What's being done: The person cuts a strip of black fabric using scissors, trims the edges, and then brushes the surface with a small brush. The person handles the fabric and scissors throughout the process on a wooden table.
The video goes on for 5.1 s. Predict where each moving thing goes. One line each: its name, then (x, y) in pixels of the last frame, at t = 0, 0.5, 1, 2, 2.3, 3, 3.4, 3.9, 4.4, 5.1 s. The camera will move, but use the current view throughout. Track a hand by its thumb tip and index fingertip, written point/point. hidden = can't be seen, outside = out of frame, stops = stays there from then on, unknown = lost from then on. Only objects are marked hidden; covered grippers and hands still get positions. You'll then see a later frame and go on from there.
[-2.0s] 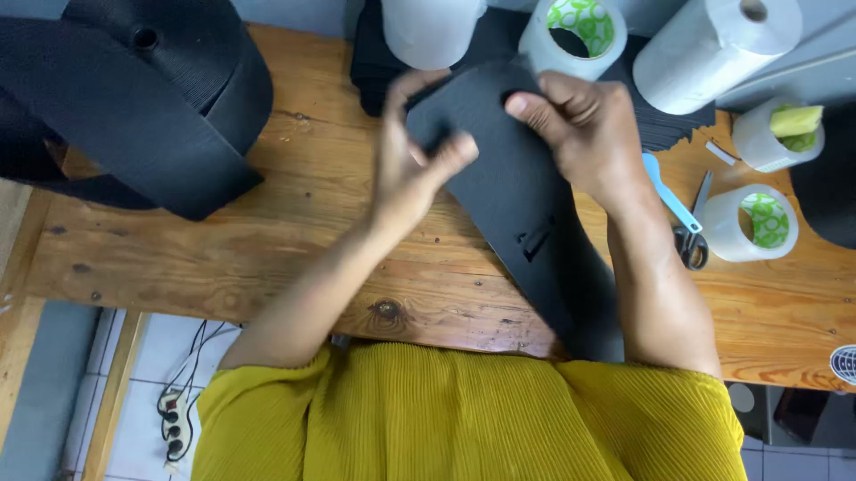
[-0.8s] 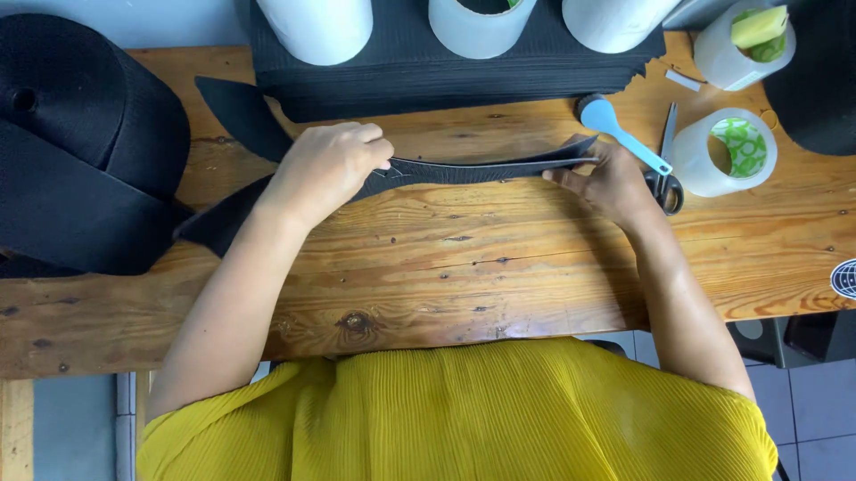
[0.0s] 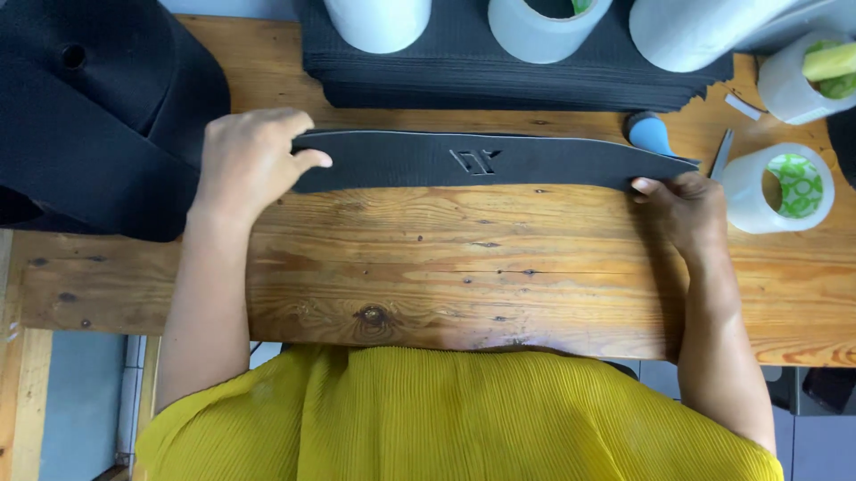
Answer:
black fabric strips with logo: (479, 160) (490, 151) (485, 153) (482, 153) (482, 156) (475, 156) (473, 151) (469, 142) (450, 147) (457, 139)
left hand: (329, 159)/(292, 146) (311, 138)/(284, 151) (297, 132)/(277, 147) (280, 124)/(275, 125) (277, 122)/(276, 117) (267, 115)/(269, 106) (265, 113)/(272, 128) (262, 112)/(265, 102) (251, 108)/(245, 104) (257, 105)/(253, 117)
right hand: (636, 182)/(640, 195) (649, 175)/(660, 190) (640, 180)/(640, 179) (648, 178)/(644, 179) (650, 178)/(648, 174) (639, 179)/(638, 183) (641, 181)/(642, 177) (643, 181)/(667, 194) (630, 180)/(633, 179) (636, 169)/(644, 172)

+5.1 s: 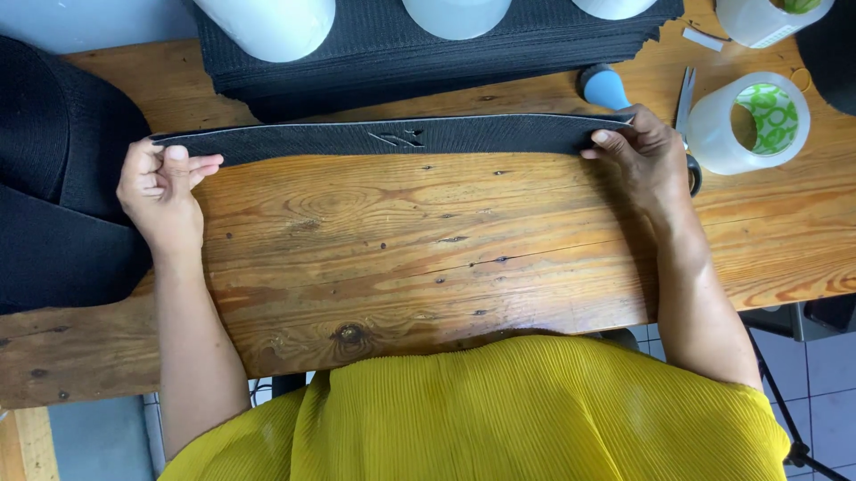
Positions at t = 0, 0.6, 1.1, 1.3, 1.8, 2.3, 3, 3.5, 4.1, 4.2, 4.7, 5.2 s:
black fabric strips with logo: (399, 138) (394, 143) (400, 143) (408, 143) (400, 208) (377, 228) (501, 147) (507, 148) (496, 151) (494, 151) (479, 160) (481, 156)
left hand: (176, 143)/(178, 155) (167, 145)/(166, 151) (176, 148)/(172, 151) (185, 150)/(182, 157) (205, 246)/(202, 247) (184, 278)/(170, 274) (288, 190)/(278, 194) (290, 193)/(275, 194) (279, 189)/(274, 190) (278, 189)/(272, 189) (265, 197)/(257, 205) (258, 188)/(260, 185)
right hand: (596, 132)/(605, 134) (593, 142)/(601, 138) (600, 134)/(612, 140) (607, 134)/(627, 150) (582, 164)/(595, 167) (553, 179)/(563, 181) (700, 104)/(713, 103) (705, 108)/(715, 116) (697, 111)/(710, 121) (696, 111)/(712, 122) (683, 119)/(698, 126) (685, 120)/(704, 127)

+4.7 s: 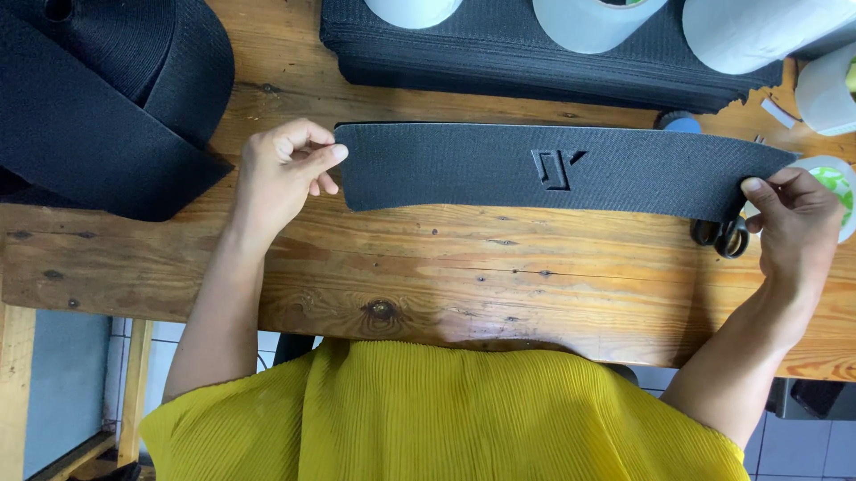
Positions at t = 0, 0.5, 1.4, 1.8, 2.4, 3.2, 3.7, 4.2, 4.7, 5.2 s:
black fabric strips with logo: (555, 168) (558, 165) (552, 168) (516, 181) (433, 209) (418, 218) (413, 213) (412, 213) (419, 214) (412, 215)
left hand: (344, 151)/(335, 156) (341, 140)/(343, 137) (334, 136)/(333, 125) (308, 147)/(308, 146) (264, 189)/(237, 159) (619, 179)/(615, 185) (613, 179)/(606, 184) (594, 197)/(559, 194) (593, 197)/(551, 192) (587, 196)/(563, 196)
right hand: (749, 179)/(763, 189) (751, 181)/(768, 191) (743, 182)/(763, 197) (708, 194)/(721, 207) (605, 223)/(614, 228) (580, 221)/(582, 216) (576, 218)/(578, 212) (577, 217)/(580, 210) (587, 243)/(592, 198) (589, 247)/(596, 206)

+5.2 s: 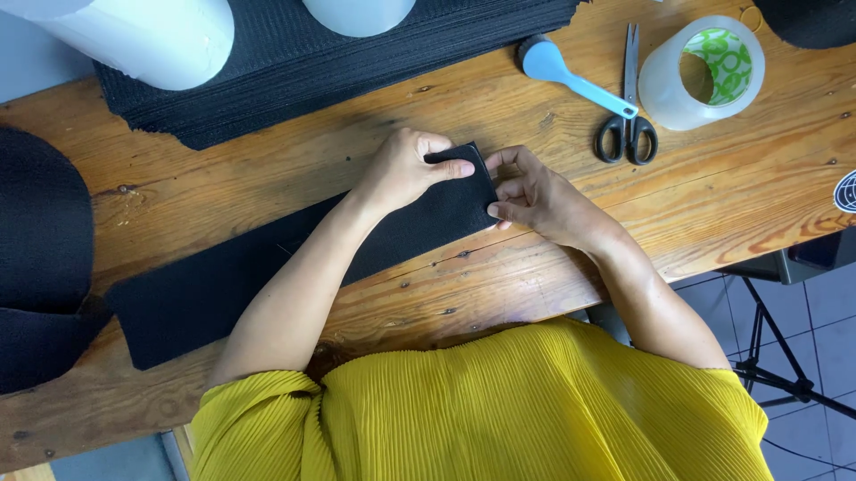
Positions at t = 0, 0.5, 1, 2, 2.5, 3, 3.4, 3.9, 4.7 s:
black-handled scissors: (629, 103) (629, 103) (629, 103) (649, 104) (579, 142) (543, 226) (527, 171) (508, 169) (521, 170)
left hand: (469, 164)/(451, 171) (468, 167)/(458, 163) (476, 167)/(417, 162) (475, 167)/(455, 158) (467, 166)/(455, 171) (464, 164)/(455, 165) (464, 168)/(460, 162) (470, 164)/(470, 150) (463, 159)/(454, 164)
right hand: (494, 213)/(486, 168) (503, 211)/(493, 165) (641, 113)/(637, 102) (656, 136)/(670, 113) (575, 193)/(582, 150) (546, 262)/(550, 230) (527, 215)/(540, 163) (508, 217)/(522, 163) (514, 213)/(530, 169)

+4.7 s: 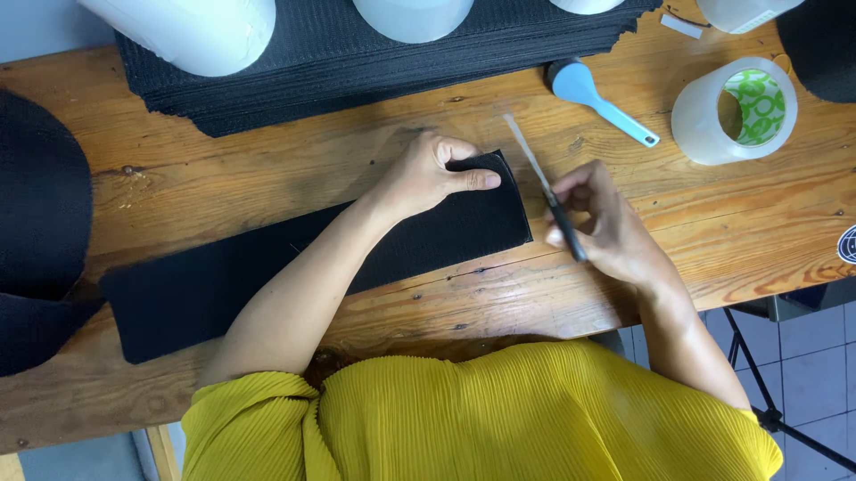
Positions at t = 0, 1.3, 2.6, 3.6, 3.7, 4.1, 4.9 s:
black-handled scissors: (548, 192) (539, 252) (541, 254) (539, 213) stops
left hand: (493, 176)/(482, 179) (495, 167)/(476, 169) (495, 173)/(480, 171) (488, 130)/(466, 128) stops
right hand: (541, 237)/(557, 192) (543, 286)/(545, 265) (540, 294)/(548, 270) (536, 256)/(561, 223) stops

